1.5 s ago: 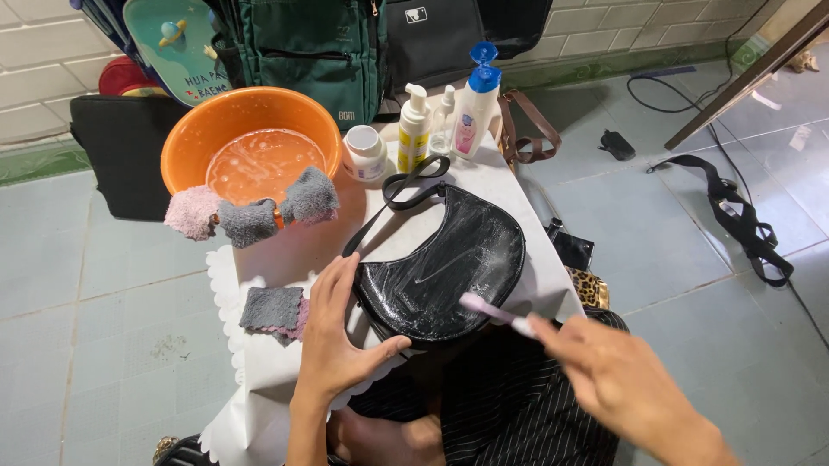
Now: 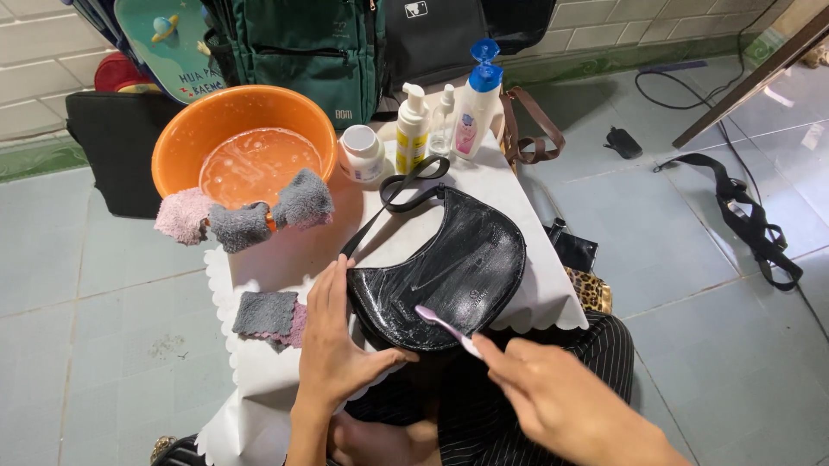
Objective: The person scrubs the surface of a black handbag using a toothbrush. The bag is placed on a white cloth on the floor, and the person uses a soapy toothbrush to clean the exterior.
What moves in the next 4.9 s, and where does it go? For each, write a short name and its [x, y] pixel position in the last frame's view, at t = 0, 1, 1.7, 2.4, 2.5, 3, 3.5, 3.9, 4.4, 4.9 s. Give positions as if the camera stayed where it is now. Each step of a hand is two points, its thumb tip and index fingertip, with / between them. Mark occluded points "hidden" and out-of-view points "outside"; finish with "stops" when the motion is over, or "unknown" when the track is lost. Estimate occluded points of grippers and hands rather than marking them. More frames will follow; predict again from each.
pink and white toothbrush: [456, 335] [437, 354] [460, 352] [502, 226] [480, 240] [484, 283] [454, 272] [527, 257] [578, 220] [535, 232]
left hand: [412, 353]/[342, 258] [420, 350]/[344, 255] [419, 352]/[343, 257] [416, 357]/[355, 262] [416, 356]/[354, 261] [417, 353]/[354, 258] [415, 350]/[353, 255] [416, 351]/[353, 257] stops
right hand: [511, 371]/[476, 323] [473, 428]/[459, 364] [513, 414]/[486, 355] [554, 267]/[509, 234] [546, 252]/[497, 227] [548, 297]/[490, 272] [493, 333]/[468, 288] [579, 304]/[529, 269] [623, 260]/[584, 226] [597, 247]/[558, 218]

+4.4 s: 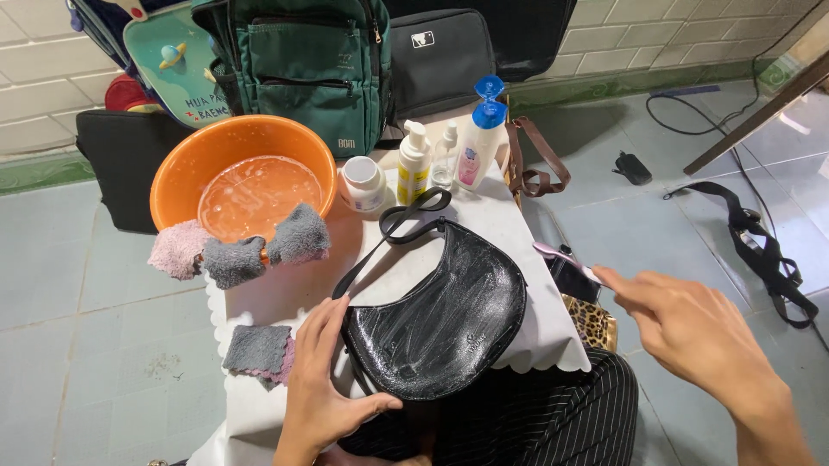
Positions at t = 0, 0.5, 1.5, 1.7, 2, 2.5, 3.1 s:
pink and white toothbrush: [574, 263] [530, 271] [549, 312] [513, 255] [484, 226] [508, 352] [485, 373]
right hand: [619, 307]/[580, 269] [593, 289]/[553, 258] [609, 319]/[563, 289] [565, 266]/[530, 246] [539, 240]/[504, 222] [580, 382]/[534, 339] [540, 405]/[508, 359]

